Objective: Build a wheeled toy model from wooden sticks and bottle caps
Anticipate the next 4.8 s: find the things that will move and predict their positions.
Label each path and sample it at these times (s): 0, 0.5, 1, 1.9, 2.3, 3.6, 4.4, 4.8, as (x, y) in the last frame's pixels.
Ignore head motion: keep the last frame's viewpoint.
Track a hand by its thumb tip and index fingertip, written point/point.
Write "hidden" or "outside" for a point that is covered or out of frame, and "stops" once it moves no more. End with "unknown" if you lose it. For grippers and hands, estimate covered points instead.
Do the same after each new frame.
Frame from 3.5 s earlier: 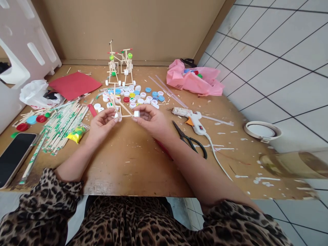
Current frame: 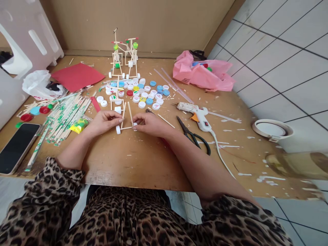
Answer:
triangular stick frame with two white cap wheels: (126, 120) (127, 124) (127, 124) (126, 126) (124, 128) (120, 127) stops
left hand: (125, 122)/(122, 122) (125, 124)/(122, 125) (126, 122)/(123, 123) (127, 116)/(124, 113) (129, 111)/(125, 109) (125, 107)/(119, 109) stops
right hand: (133, 127)/(131, 126) (132, 126)/(133, 130) (132, 125)/(133, 129) (127, 118)/(127, 123) (125, 121)/(126, 125) (126, 128)/(126, 131) (123, 135)/(125, 136) (124, 136)/(126, 136)

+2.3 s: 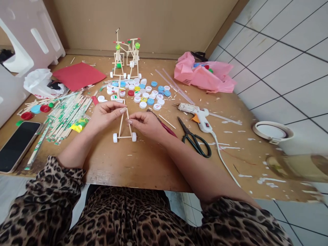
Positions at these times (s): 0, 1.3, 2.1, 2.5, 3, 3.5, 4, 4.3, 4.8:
triangular stick frame with two white cap wheels: (125, 128) (122, 127) (121, 128) (121, 127) (122, 131) (123, 134) (124, 135) (127, 133) (128, 135)
left hand: (131, 111)/(127, 109) (127, 107)/(121, 109) (126, 107)/(121, 108) (127, 107)/(121, 109) (128, 111)/(123, 111) (131, 115)/(127, 114) (131, 117)/(129, 117) (130, 115)/(128, 117) (110, 101)/(108, 104)
right hand: (126, 121)/(127, 124) (127, 128)/(127, 131) (124, 135)/(126, 136) (125, 136)/(127, 136) (124, 125)/(126, 127) (125, 124)/(127, 126) stops

